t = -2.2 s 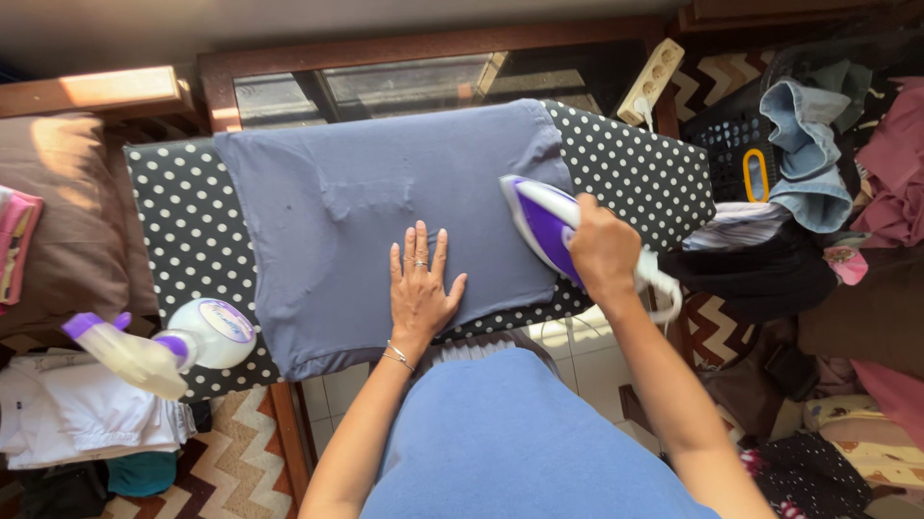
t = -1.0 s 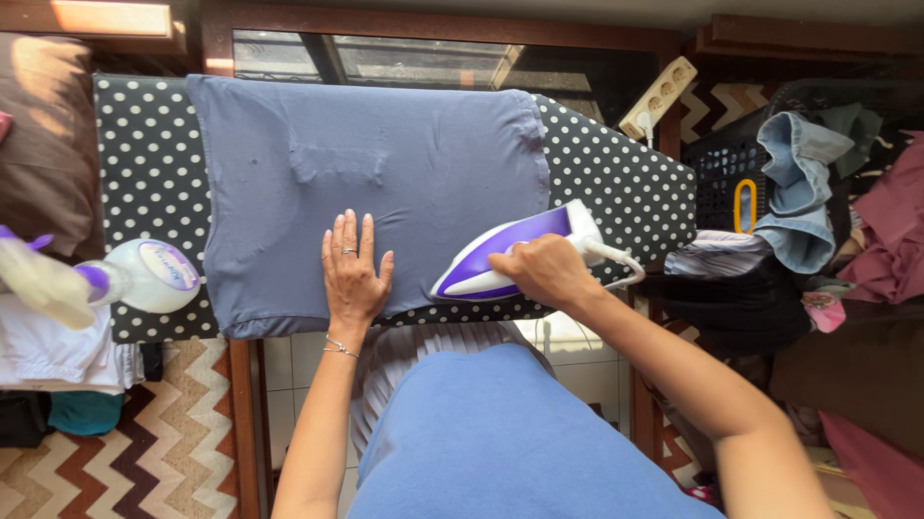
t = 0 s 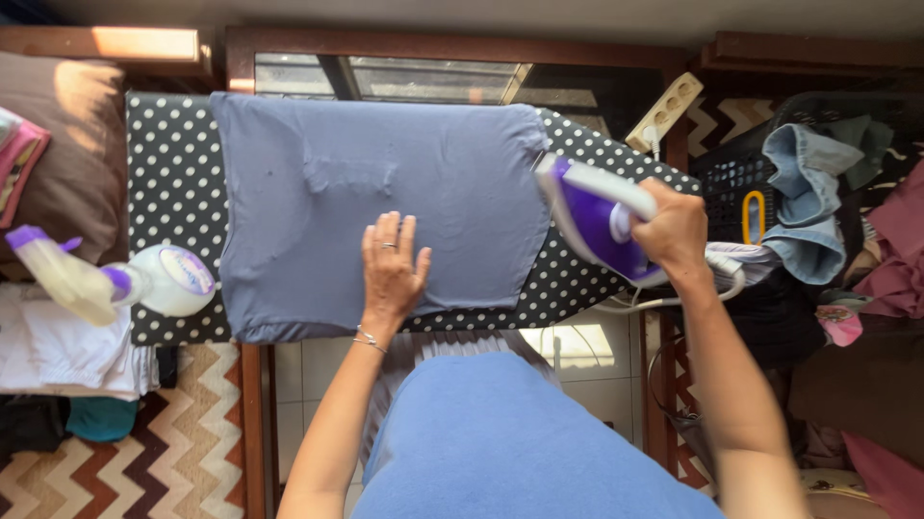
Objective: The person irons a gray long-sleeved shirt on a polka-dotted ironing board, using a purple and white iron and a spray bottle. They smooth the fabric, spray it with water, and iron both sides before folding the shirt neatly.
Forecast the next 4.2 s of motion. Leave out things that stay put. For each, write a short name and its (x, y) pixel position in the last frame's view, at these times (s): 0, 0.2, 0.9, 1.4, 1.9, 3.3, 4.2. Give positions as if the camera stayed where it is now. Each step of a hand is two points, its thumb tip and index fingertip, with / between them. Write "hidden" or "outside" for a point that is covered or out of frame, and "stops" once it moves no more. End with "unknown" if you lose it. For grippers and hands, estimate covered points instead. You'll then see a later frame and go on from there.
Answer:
purple and white iron: (606, 219) (663, 165) (647, 204) stops
gray long-sleeved shirt: (378, 213) (378, 213) (378, 213) (378, 213) (386, 216) (406, 191) (404, 193)
left hand: (426, 249)/(407, 216) (489, 256)/(479, 216) (434, 280)/(443, 260) (243, 345)/(262, 311) (217, 366)/(242, 343) (227, 232)/(226, 226) (176, 295)/(111, 286)
right hand: (630, 207)/(632, 196) (679, 176)/(686, 188) (605, 253)/(624, 260) (495, 302)/(472, 286) (498, 333)/(474, 320) (519, 237)/(518, 225) (268, 356)/(245, 348)

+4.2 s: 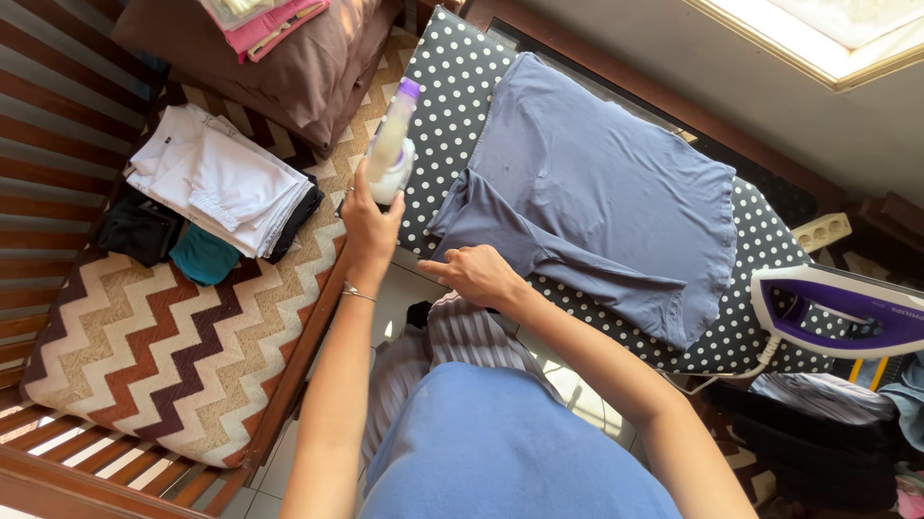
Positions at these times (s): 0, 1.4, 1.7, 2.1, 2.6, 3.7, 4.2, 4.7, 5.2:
left hand: (400, 191)/(365, 157) (454, 195)/(443, 194) (445, 192)/(436, 189) (463, 179)/(443, 170) (448, 167)/(445, 169) (544, 204)/(547, 202) (553, 263)/(562, 249) (480, 214)/(455, 180) (496, 172)/(496, 140)
right hand: (439, 281)/(423, 264) (620, 246)/(605, 219) (613, 174)/(618, 174) (549, 290)/(568, 292) (688, 180)/(703, 179) (663, 279)/(670, 266) (601, 290)/(624, 265) (613, 266)/(621, 250) (691, 199)/(688, 191)

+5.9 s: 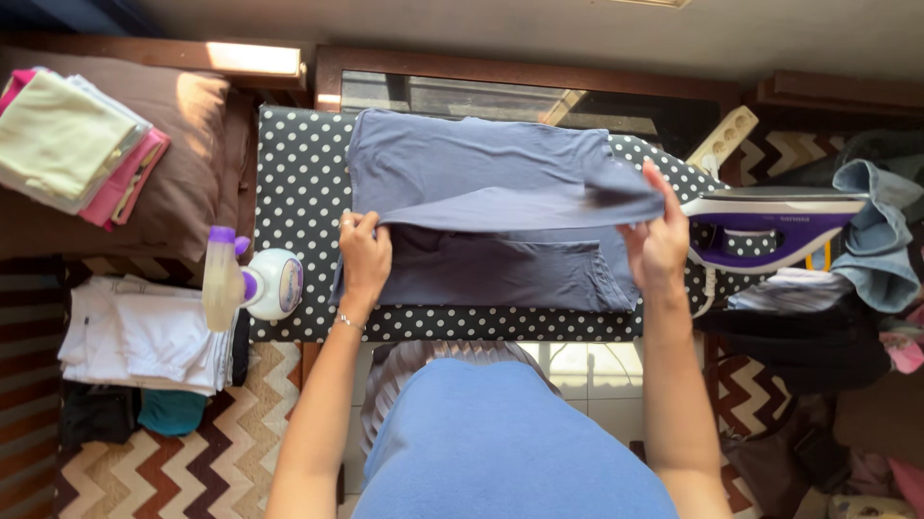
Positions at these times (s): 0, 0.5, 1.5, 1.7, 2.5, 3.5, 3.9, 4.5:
left hand: (380, 224)/(378, 218) (395, 240)/(398, 249) (374, 274)/(345, 260) (372, 288)/(371, 277) (408, 232)/(402, 227) (455, 232)/(435, 211) (389, 104)/(361, 115) (386, 105)/(384, 99)
right hand: (649, 198)/(647, 167) (631, 260)/(626, 247) (614, 272)/(610, 263) (620, 269)/(611, 258) (618, 255)/(611, 245) (567, 244)/(583, 217) (579, 137)/(576, 125) (587, 134)/(589, 125)

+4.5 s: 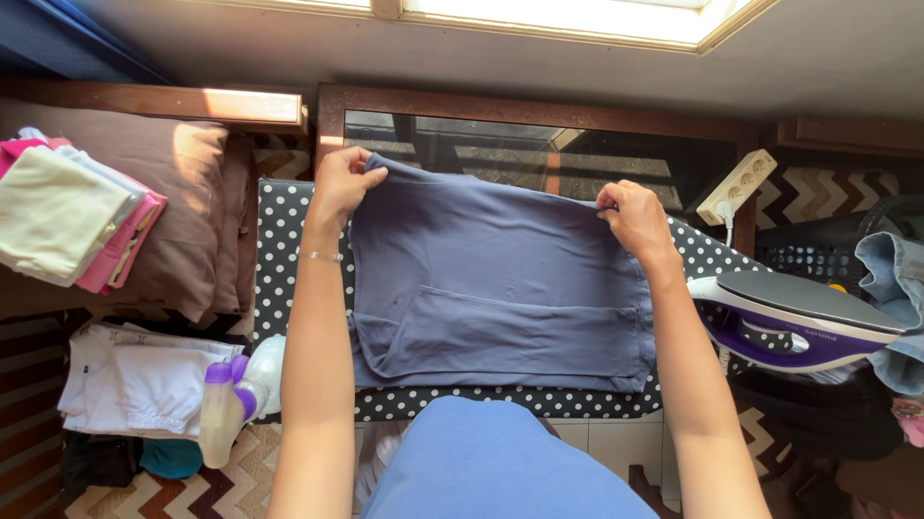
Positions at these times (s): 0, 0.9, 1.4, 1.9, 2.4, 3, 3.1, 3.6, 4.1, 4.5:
gray long-sleeved shirt: (498, 281) (481, 327) (482, 326) (490, 323) (488, 326) (481, 354) (480, 344) (472, 368) (476, 357) (489, 340)
left hand: (384, 173)/(383, 166) (342, 312)/(350, 302) (352, 315)/(351, 304) (352, 311)/(364, 289) (394, 180)/(395, 210) (469, 347)/(486, 329) (474, 374)/(472, 357) (440, 440)/(429, 425) (419, 422)/(410, 407) (478, 345)/(490, 313)
right hand: (601, 212)/(603, 202) (599, 318)/(587, 311) (606, 303)/(595, 296) (453, 195)/(473, 198) (431, 275)/(446, 271) (544, 291)/(515, 256) (555, 325)/(528, 264) (593, 390)/(605, 351) (575, 359)/(572, 343) (567, 330)/(562, 321)

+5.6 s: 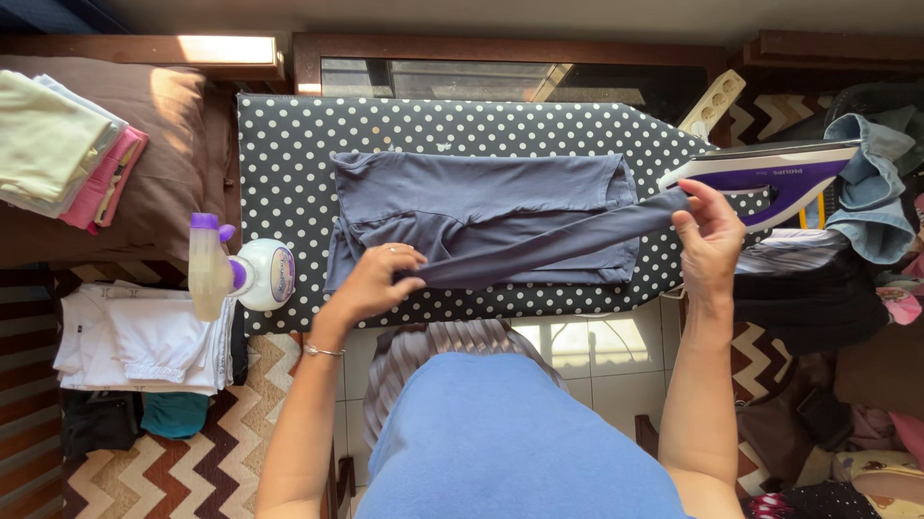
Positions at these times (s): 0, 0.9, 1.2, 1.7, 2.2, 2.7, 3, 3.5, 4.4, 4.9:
gray long-sleeved shirt: (484, 223) (488, 219) (483, 221) (483, 221) (480, 227) (483, 225) (468, 217) (420, 221) stops
left hand: (421, 283)/(416, 266) (392, 172)/(385, 164) (464, 195)/(444, 165) (443, 206)/(398, 172) (546, 244)/(529, 189) (558, 259)/(559, 210) (512, 215)/(511, 181) (413, 196)/(429, 179) (480, 234)/(469, 197) (434, 218)/(400, 183)
right hand: (670, 209)/(681, 183) (626, 188)/(623, 169) (558, 189)/(564, 161) (557, 198)/(573, 171) (612, 219)/(641, 222) (613, 218)/(608, 207) (554, 209)/(560, 165) (425, 221)/(435, 174) (473, 224)/(466, 195) (460, 227)/(463, 187)

